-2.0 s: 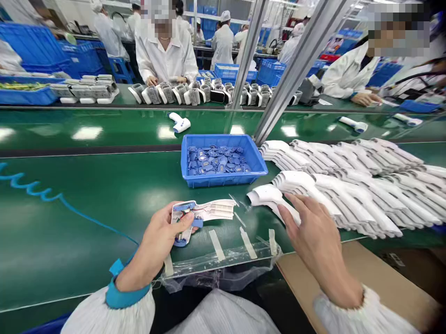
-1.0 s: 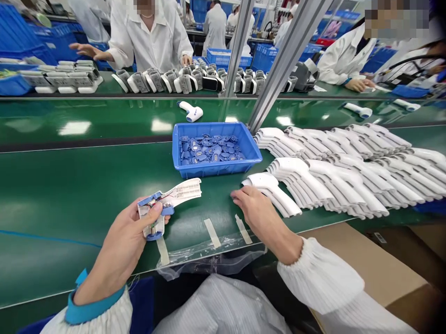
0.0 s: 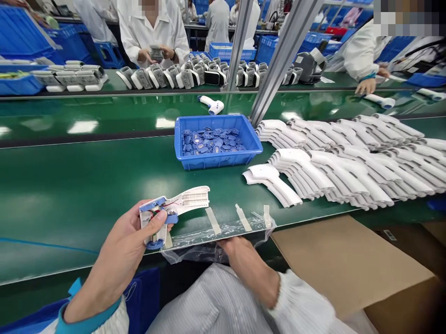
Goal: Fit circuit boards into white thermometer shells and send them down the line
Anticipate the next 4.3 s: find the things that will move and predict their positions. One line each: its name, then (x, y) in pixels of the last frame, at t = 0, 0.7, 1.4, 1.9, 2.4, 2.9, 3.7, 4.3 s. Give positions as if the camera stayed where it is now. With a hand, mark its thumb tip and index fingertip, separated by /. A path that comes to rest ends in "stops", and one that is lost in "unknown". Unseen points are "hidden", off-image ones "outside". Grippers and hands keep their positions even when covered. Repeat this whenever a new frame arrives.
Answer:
thermometer body with circuit board: (171, 210) (205, 205) (208, 200) (210, 199) (201, 194) (185, 189) (193, 182) (195, 203)
white thermometer shell half: (272, 176) (272, 170) (197, 205) (201, 204) (191, 199) (181, 192) (193, 184) (194, 205)
left hand: (169, 207)/(171, 202) (199, 199)/(197, 197) (203, 207)/(196, 201) (203, 207)/(205, 199) (183, 203)/(177, 203) (167, 191)/(165, 185) (190, 177)/(191, 168) (183, 162)/(178, 188)

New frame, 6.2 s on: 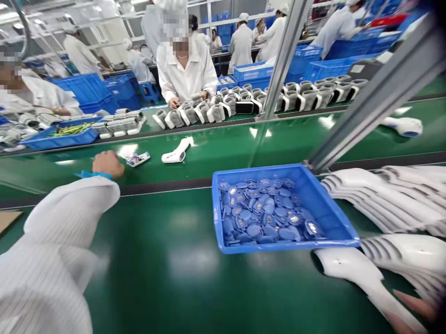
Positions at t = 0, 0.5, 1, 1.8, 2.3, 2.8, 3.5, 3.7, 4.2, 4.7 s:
thermometer body with circuit board: (137, 160) hidden hidden outside outside outside outside outside outside outside
white thermometer shell half: (366, 278) (366, 278) (366, 278) (366, 278) (366, 278) (366, 278) (366, 278) (366, 278) (358, 271) outside

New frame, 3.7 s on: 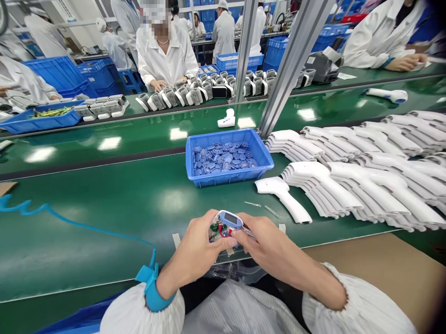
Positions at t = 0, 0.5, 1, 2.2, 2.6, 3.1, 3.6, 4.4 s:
thermometer body with circuit board: (229, 225) (244, 222) (218, 211) (226, 221) (183, 211) (163, 199) (191, 200) (208, 199)
white thermometer shell half: (282, 193) (279, 189) (257, 208) (223, 228) (179, 217) (166, 202) (192, 203) (208, 203)
small blue oval cap: hidden hidden hidden hidden hidden (199, 157) (203, 185) hidden
left hand: (234, 240)/(229, 231) (235, 214)/(236, 218) (215, 205)/(221, 205) (234, 230)/(230, 222) (179, 222)/(174, 215) (170, 204)/(167, 201) (196, 201)/(197, 197) (205, 207)/(204, 200)
right hand: (238, 228)/(238, 239) (283, 195)/(291, 190) (266, 214)/(270, 202) (215, 189)/(227, 212) (210, 156)/(211, 160) (202, 155)/(200, 158) (203, 191)/(197, 182) (213, 196)/(206, 192)

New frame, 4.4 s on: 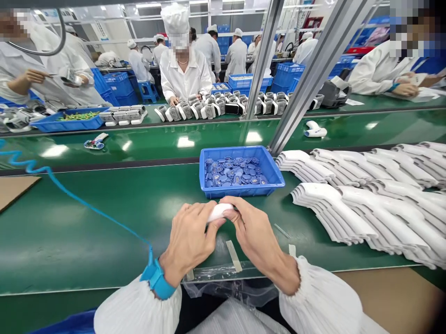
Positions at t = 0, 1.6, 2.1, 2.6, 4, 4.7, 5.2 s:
thermometer body with circuit board: (220, 211) (142, 154) (243, 140) stops
thermometer body with circuit board: (96, 142) (96, 142) (96, 142) (148, 125) (219, 219) (223, 224) (228, 231)
white thermometer shell half: (220, 214) (142, 154) (243, 140) stops
left hand: (219, 218)/(218, 211) (133, 158)/(131, 173) (141, 141)/(134, 139) (146, 147)/(144, 148) (224, 222)/(214, 215) (217, 228)/(217, 216) (224, 224)/(221, 220)
right hand: (229, 208)/(222, 204) (241, 235)/(237, 223) unknown

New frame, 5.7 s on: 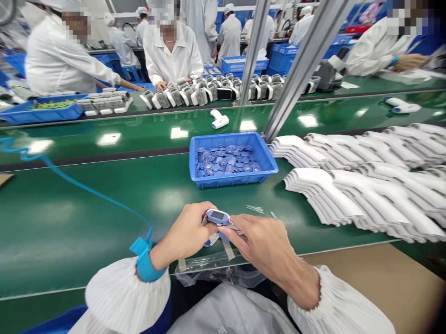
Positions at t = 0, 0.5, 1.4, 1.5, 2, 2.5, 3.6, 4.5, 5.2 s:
thermometer body with circuit board: (220, 224) (232, 214) (224, 223) (223, 223) (215, 238) hidden (226, 219) (198, 199) (211, 210)
white thermometer shell half: (328, 181) (324, 181) (221, 231) (219, 230) (214, 242) hidden (224, 226) (200, 203) (213, 214)
left hand: (217, 227)/(217, 225) (229, 212)/(228, 209) (223, 232)/(224, 220) (224, 234)/(223, 222) (218, 242)/(220, 243) (227, 244)/(231, 235) (230, 235)/(227, 230) (193, 208)/(192, 198) (211, 212)/(214, 202)
right hand: (221, 229)/(229, 233) (318, 190)/(332, 192) (232, 234)/(229, 229) (232, 233)/(228, 234) (204, 202)/(214, 227) (210, 205)/(224, 230) (219, 195)/(225, 219) (226, 163)/(222, 161) (215, 206)/(208, 200)

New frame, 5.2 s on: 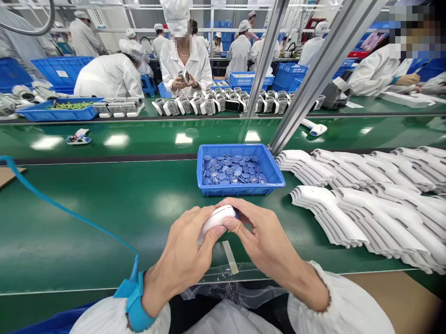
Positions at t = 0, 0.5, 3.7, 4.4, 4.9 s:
thermometer body with circuit board: (217, 218) (219, 235) (208, 126) stops
thermometer body with circuit board: (79, 137) (79, 137) (138, 127) (246, 264) (251, 265)
white thermometer shell half: (220, 223) (221, 240) (208, 126) stops
left hand: (220, 220)/(223, 210) (209, 204)/(201, 228) (137, 129)/(134, 125) (243, 268)/(236, 237) (245, 259)/(243, 246)
right hand: (224, 214)/(217, 208) (217, 243)/(211, 235) (253, 221)/(254, 209) (250, 253)/(251, 266) (258, 242)/(247, 235)

